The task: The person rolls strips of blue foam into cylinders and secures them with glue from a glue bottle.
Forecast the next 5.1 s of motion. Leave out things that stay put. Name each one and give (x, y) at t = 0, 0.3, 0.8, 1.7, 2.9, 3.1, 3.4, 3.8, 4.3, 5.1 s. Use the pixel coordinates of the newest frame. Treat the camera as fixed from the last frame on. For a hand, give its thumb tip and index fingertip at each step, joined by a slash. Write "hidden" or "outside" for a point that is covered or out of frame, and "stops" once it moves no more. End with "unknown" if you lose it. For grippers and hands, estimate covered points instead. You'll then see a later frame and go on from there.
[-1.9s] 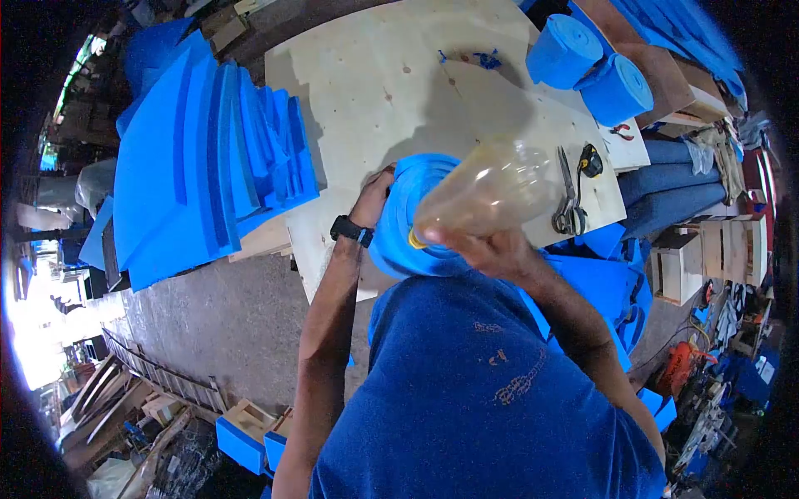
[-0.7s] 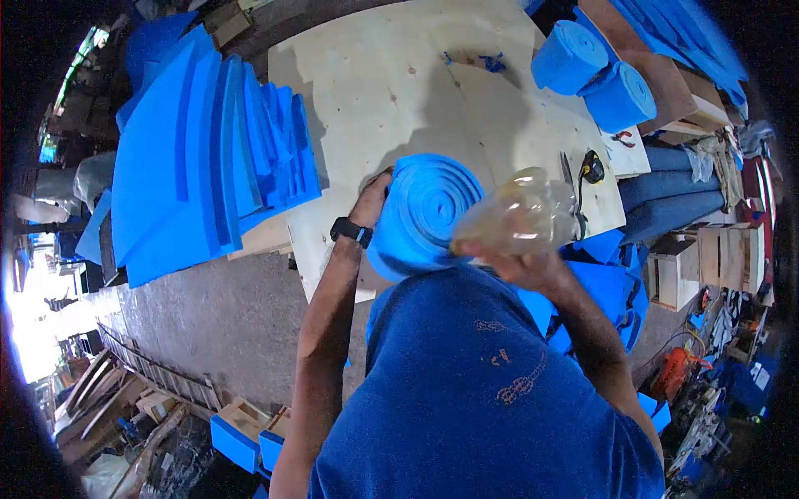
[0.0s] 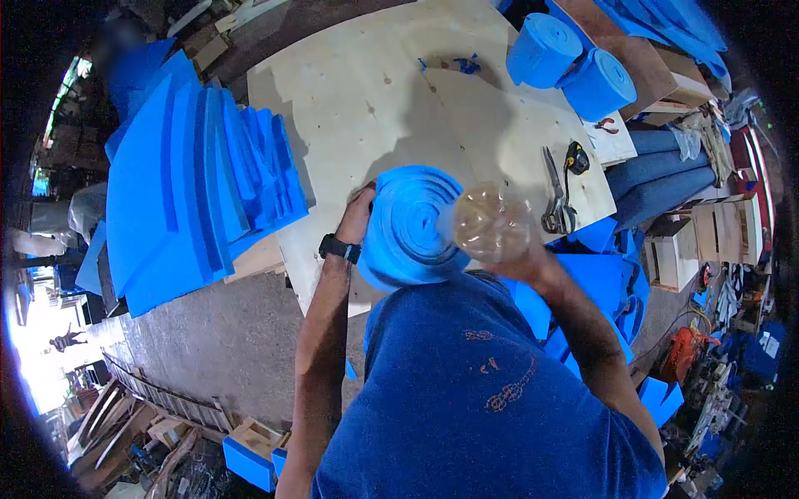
clear plastic glue bottle: (489, 225) (480, 168) (479, 158) (497, 184) (463, 146) (442, 184) (483, 188) (466, 220) (528, 188) (517, 207)
rolled blue foam cylinder: (412, 227) (415, 231) (420, 231) (411, 227) (417, 232) (398, 241) (404, 225) (397, 224) (414, 223) (415, 225)
right hand: (459, 230)/(463, 212) (439, 206)/(436, 182) (430, 205)/(432, 180) (463, 222)/(464, 210) (422, 178)/(425, 171) (407, 218)/(410, 199) (433, 245)/(433, 211) (427, 272)/(411, 245) (477, 231)/(481, 205) (480, 225)/(480, 208)

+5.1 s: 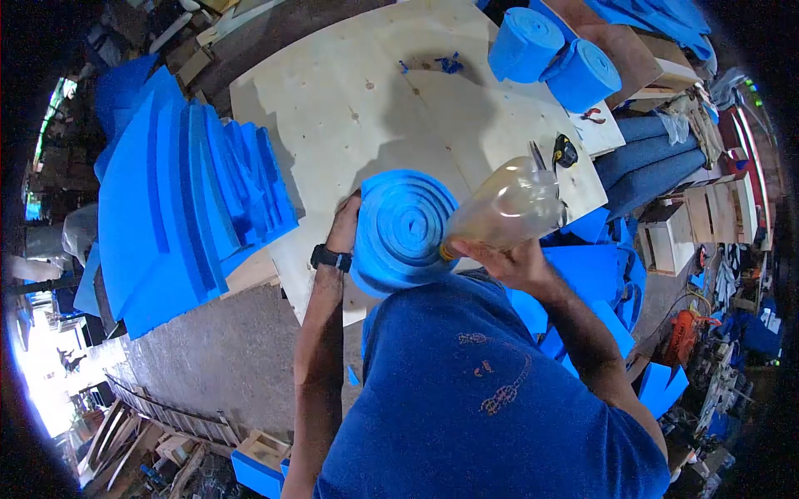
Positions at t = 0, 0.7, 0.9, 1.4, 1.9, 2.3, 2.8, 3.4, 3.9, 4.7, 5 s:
clear plastic glue bottle: (506, 208) (444, 126) (432, 121) (426, 133) (414, 141) (480, 157) (467, 181) (501, 187) (498, 209) (491, 191) (473, 157)
right hand: (468, 230)/(468, 212) (405, 170)/(406, 150) (407, 165)/(408, 149) (390, 178)/(391, 165) (385, 198)/(386, 181) (446, 200)/(446, 181) (433, 226)/(431, 210) (460, 230)/(461, 211) (447, 259)/(445, 234) (455, 221)/(460, 194) (435, 190)/(435, 171)

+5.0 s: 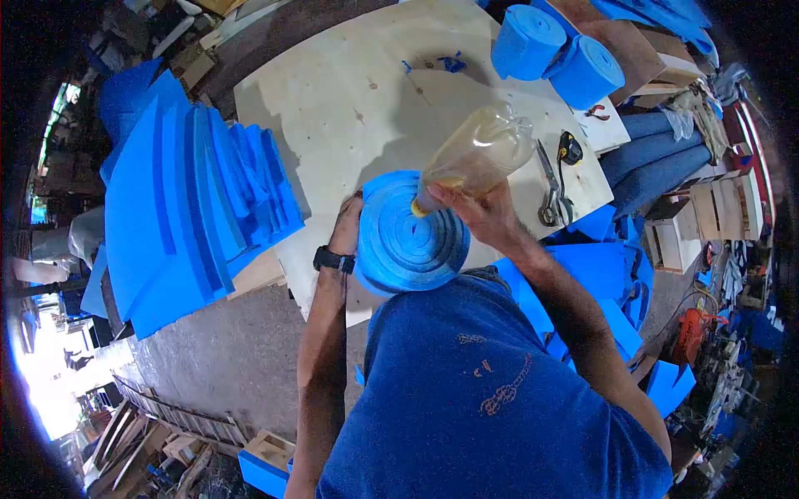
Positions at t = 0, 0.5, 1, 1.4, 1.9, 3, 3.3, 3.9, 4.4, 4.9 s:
clear plastic glue bottle: (474, 155) (438, 151) (418, 188) (412, 150) (382, 160) (478, 127) (438, 116) (472, 115) (523, 185) (487, 211)
rolled blue foam cylinder: (411, 233) (410, 248) (411, 253) (410, 252) (411, 256) (414, 231) (414, 235) (413, 233) (408, 231) (399, 231)
left hand: (373, 199)/(385, 192) (375, 196)/(391, 188) (372, 189)/(389, 184) (377, 194)/(387, 186) (378, 186)/(392, 182) (372, 189)/(390, 187) (375, 187)/(392, 187) (382, 173)/(393, 185) (374, 178)/(387, 188) (371, 181)/(383, 190)
right hand: (437, 188)/(437, 170) (400, 197)/(402, 181) (399, 214)/(395, 182) (377, 203)/(379, 185) (371, 219)/(367, 194) (453, 179)/(453, 163) (421, 162)/(423, 151) (442, 151)/(441, 142) (489, 222)/(487, 211) (452, 248)/(450, 233)

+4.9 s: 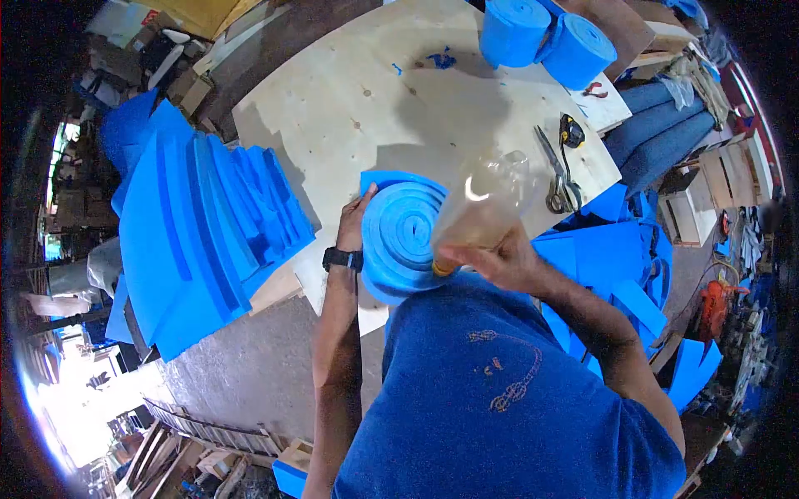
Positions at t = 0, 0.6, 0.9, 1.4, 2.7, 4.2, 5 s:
clear plastic glue bottle: (482, 208) (453, 142) (445, 164) (449, 170) (504, 186) (651, 240) (592, 148)
rolled blue foam cylinder: (406, 235) (418, 240) (416, 237) (412, 244) (408, 234) (563, 69) (562, 72)
left hand: (372, 189)/(385, 196) (375, 188)/(389, 194) (374, 186)/(389, 197) (374, 186)/(390, 194) (363, 195)/(379, 198) (515, 45)/(522, 44) (491, 128)/(468, 119)
right hand: (450, 249)/(448, 235) (420, 189)/(418, 182) (442, 208)/(444, 192) (423, 222)/(423, 207) (461, 241)/(461, 211) (656, 237)/(641, 236) (593, 146)/(581, 154)

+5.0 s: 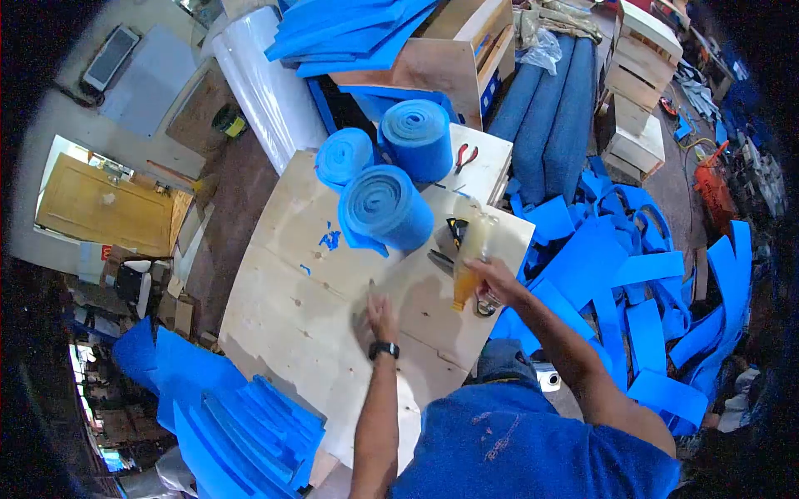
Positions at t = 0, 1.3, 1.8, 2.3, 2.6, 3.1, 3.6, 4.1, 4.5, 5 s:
clear plastic glue bottle: (472, 257) (451, 279) stops
long blue foam strip: hidden (669, 395) (669, 395) (669, 395) (669, 395) (669, 395) (675, 397) (671, 424) (663, 425) (672, 419)
left hand: (387, 296)/(371, 293) (411, 374)/(391, 361) (551, 444)/(544, 422) (626, 452)/(623, 434) (673, 433)/(672, 417) (697, 405)/(694, 391) (697, 402)/(695, 387) (717, 399)/(718, 382) (723, 398)/(725, 381) (721, 404)/(725, 386)
right hand: (467, 262)/(466, 269) outside (590, 485)/(589, 482) (606, 482)/(603, 482) (602, 490)/(595, 493) (674, 431)/(669, 436) (700, 411)/(696, 411) (692, 446)/(690, 444) (681, 447)/(678, 447) (689, 443)/(686, 444)

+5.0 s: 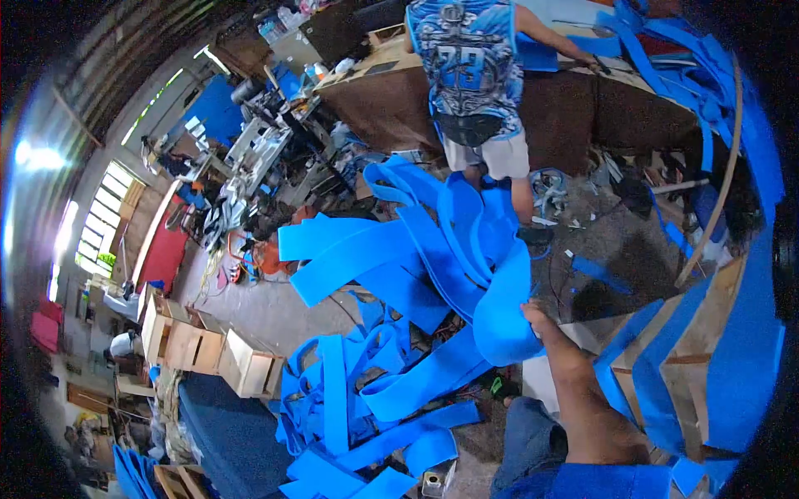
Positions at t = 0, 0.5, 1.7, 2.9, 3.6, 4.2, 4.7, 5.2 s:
long blue foam strip: (504, 309) (491, 333) (440, 469) outside outside outside outside hidden
left hand: (393, 378)/(373, 369) outside/(425, 495) outside unknown
right hand: (520, 304)/(526, 300) (524, 339)/(524, 334) outside outside outside outside outside unknown

